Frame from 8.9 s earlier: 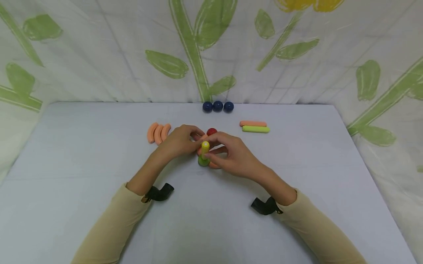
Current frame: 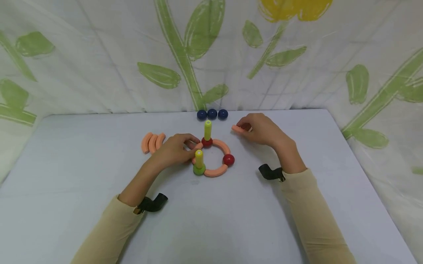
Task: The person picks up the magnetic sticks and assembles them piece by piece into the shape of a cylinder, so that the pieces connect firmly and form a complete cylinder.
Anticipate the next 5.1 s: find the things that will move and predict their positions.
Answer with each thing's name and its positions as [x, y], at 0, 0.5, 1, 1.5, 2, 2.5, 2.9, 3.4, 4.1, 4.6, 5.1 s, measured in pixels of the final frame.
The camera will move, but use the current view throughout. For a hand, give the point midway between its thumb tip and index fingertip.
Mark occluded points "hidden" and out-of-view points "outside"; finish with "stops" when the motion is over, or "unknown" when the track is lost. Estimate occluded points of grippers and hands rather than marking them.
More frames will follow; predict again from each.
yellow straight magnetic stick: [199, 159] [199, 159] [199, 159] [199, 159] [199, 159] [199, 159] [199, 159] [199, 159] [199, 157] [196, 150] [196, 148]
lime green straight magnetic stick: [208, 131] [208, 131] [208, 131] [208, 131] [208, 131] [208, 131] [208, 131] [208, 131] [209, 129] [216, 129] [219, 128]
peach straight magnetic stick: [241, 131] [237, 128] [232, 141] [240, 146] [234, 150] [232, 151] [232, 151] [232, 151] [232, 153] [230, 157] [229, 158]
left hand: [198, 147] [198, 147] [198, 147] [198, 147] [198, 146] [198, 146] [198, 145] [191, 149] [193, 167] [193, 162] [194, 160]
right hand: [233, 131] [229, 131] [227, 140] [231, 146] [229, 151] [229, 155] [227, 160] [229, 162] [228, 164] stops

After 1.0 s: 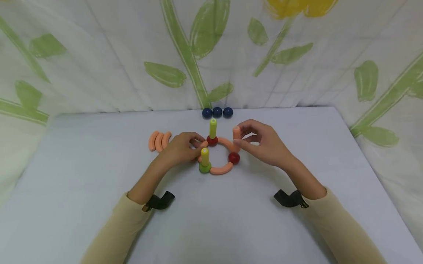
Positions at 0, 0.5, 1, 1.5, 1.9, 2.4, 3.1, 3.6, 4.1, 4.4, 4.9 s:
yellow straight magnetic stick: [205, 157] [205, 157] [205, 157] [205, 157] [205, 157] [205, 157] [204, 155] [202, 148] [201, 146] [201, 145] [200, 140]
lime green straight magnetic stick: [213, 128] [213, 128] [213, 128] [213, 128] [213, 128] [213, 128] [214, 128] [221, 127] [224, 126] stops
peach straight magnetic stick: [237, 139] [244, 144] [238, 147] [237, 149] [237, 149] [237, 149] [237, 151] [234, 155] [233, 156] [233, 155] [229, 154]
left hand: [203, 145] [203, 145] [203, 145] [203, 144] [203, 144] [196, 147] [198, 165] [198, 160] [199, 158] [199, 157] [198, 151]
right hand: [232, 138] [236, 144] [234, 149] [234, 153] [232, 158] [234, 160] [233, 162] [231, 166] [232, 164] [234, 155] [231, 158]

